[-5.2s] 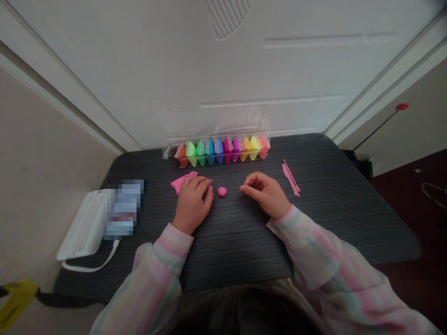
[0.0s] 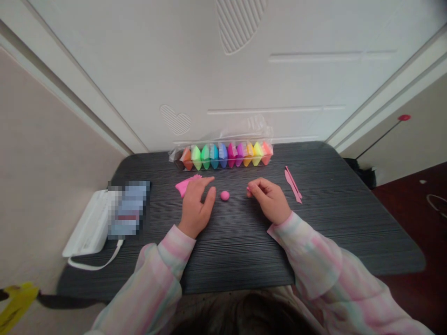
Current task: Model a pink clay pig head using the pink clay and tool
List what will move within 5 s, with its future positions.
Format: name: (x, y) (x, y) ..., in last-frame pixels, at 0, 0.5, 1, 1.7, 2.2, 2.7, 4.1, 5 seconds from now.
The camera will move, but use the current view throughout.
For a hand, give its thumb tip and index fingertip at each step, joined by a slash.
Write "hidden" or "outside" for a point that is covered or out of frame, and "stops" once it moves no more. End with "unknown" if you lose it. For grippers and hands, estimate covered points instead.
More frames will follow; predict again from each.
tiny pink clay bead: (249, 189) hidden hidden (215, 197) (218, 199) (221, 201) (239, 188) (240, 188)
left hand: (213, 191)/(215, 180) (204, 178)/(228, 171) (191, 177)/(218, 162) (185, 176)/(213, 159) (190, 176)/(218, 162) (202, 175)/(228, 168) (237, 189)/(240, 189) (237, 189)/(238, 188)
right hand: (248, 185)/(248, 194) (219, 206)/(221, 207) (219, 225)/(213, 201) (215, 226)/(212, 199) (217, 225)/(212, 200) (226, 207)/(219, 198) (241, 193)/(236, 184) (243, 192)/(237, 186)

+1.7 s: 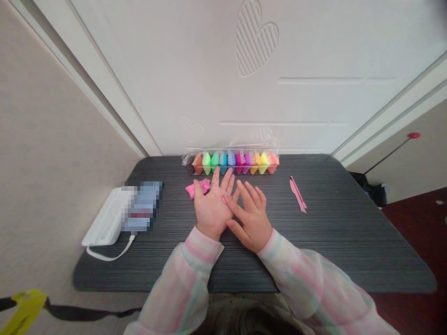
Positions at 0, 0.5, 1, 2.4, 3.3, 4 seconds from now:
tiny pink clay bead: (224, 199) (227, 202) (229, 204) (246, 193) stops
left hand: (198, 179)/(223, 165) (203, 179)/(229, 168) (213, 179)/(237, 174) (245, 194)/(247, 194) (245, 194)/(246, 192) (236, 205)/(236, 198)
right hand: (223, 226)/(221, 202) (225, 226)/(220, 202) (233, 210)/(227, 201) (248, 198)/(245, 189) (250, 196)/(245, 191) (247, 193)/(247, 188)

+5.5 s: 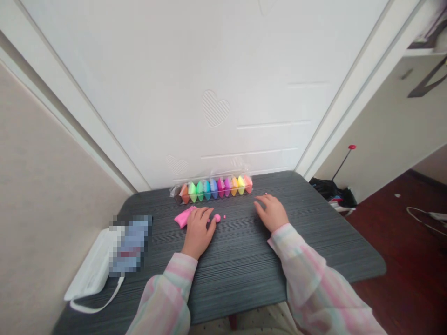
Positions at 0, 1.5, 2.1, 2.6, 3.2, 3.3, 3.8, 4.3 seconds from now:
pink double-ended sculpting tool: hidden (292, 198) (297, 213) (267, 208) (242, 203) (239, 202) (233, 202) (224, 203)
left hand: (214, 218)/(213, 210) (216, 220)/(213, 213) (216, 220)/(213, 213) (217, 222)/(213, 214) (226, 230)/(222, 222) (227, 231)/(223, 221) (221, 226)/(223, 218) (221, 227)/(222, 218)
right hand: (255, 203)/(254, 199) (284, 187)/(281, 184) (281, 201)/(284, 198) (275, 198)/(272, 199) (258, 199)/(253, 208) (253, 203)/(249, 209) (242, 212)/(242, 209) (238, 217)/(233, 204)

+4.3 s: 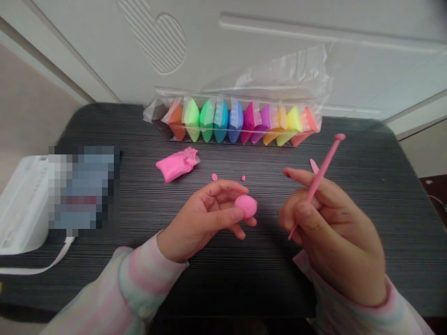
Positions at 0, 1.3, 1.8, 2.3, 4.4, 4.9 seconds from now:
pink clay ball (pig head): (245, 207) (252, 216) stops
pink double-ended sculpting tool: (314, 187) (351, 246) (348, 246) (346, 252) hidden (358, 278)
left hand: (246, 215)/(248, 193) (251, 217)/(259, 207) (253, 219)/(259, 207) (254, 219)/(258, 206) (255, 229)/(257, 206) (255, 230)/(255, 206)
right hand: (296, 208)/(290, 172) (340, 252)/(310, 239) (335, 254)/(305, 236) (313, 257)/(303, 232) unknown

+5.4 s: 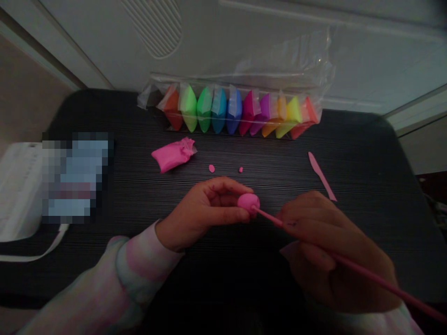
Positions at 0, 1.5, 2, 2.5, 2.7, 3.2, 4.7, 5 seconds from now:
pink clay ball (pig head): (249, 204) (240, 192) (230, 180) (232, 182) (233, 184) (231, 184) (230, 186) (233, 192)
pink double-ended sculpting tool: (346, 262) hidden (256, 256) (252, 250) (248, 248) (245, 241) (325, 189) (333, 206)
left hand: (250, 219)/(251, 195) (233, 185)/(247, 181) (221, 173)/(235, 168) (223, 175)/(237, 168) (223, 175)/(238, 169) (222, 176)/(237, 170) (225, 179)/(233, 173) (228, 187)/(234, 181)

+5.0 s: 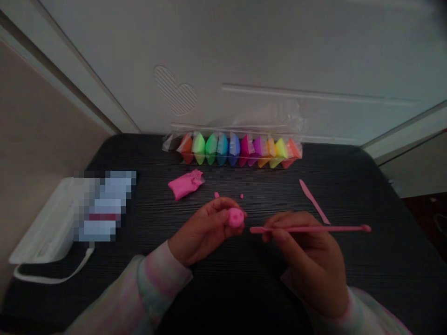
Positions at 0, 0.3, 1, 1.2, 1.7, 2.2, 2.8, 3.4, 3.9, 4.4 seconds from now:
pink clay ball (pig head): (236, 218) (235, 220) (229, 212) (228, 210) (230, 211) (234, 208) (236, 212) (234, 208) (241, 219) (239, 217)
pink double-ended sculpting tool: (310, 229) (323, 248) (309, 239) (306, 239) (299, 236) (298, 233) (309, 236) (305, 232) (313, 230) (316, 289)
left hand: (232, 214)/(237, 209) (231, 215)/(239, 208) (224, 197)/(237, 204) (223, 196)/(236, 199) (224, 198)/(234, 202) (232, 210)/(238, 198) (230, 210)/(237, 200) (229, 208)/(234, 197) (236, 219)/(240, 208) (236, 221)/(238, 206)
right hand: (272, 232)/(272, 232) (271, 244)/(276, 242) (266, 242)/(267, 244) (266, 242)/(267, 244) (263, 239)/(262, 240) (262, 237)/(261, 239) (274, 239)/(267, 243) (270, 235)/(263, 242) (281, 233)/(284, 228) (266, 258)/(261, 266)

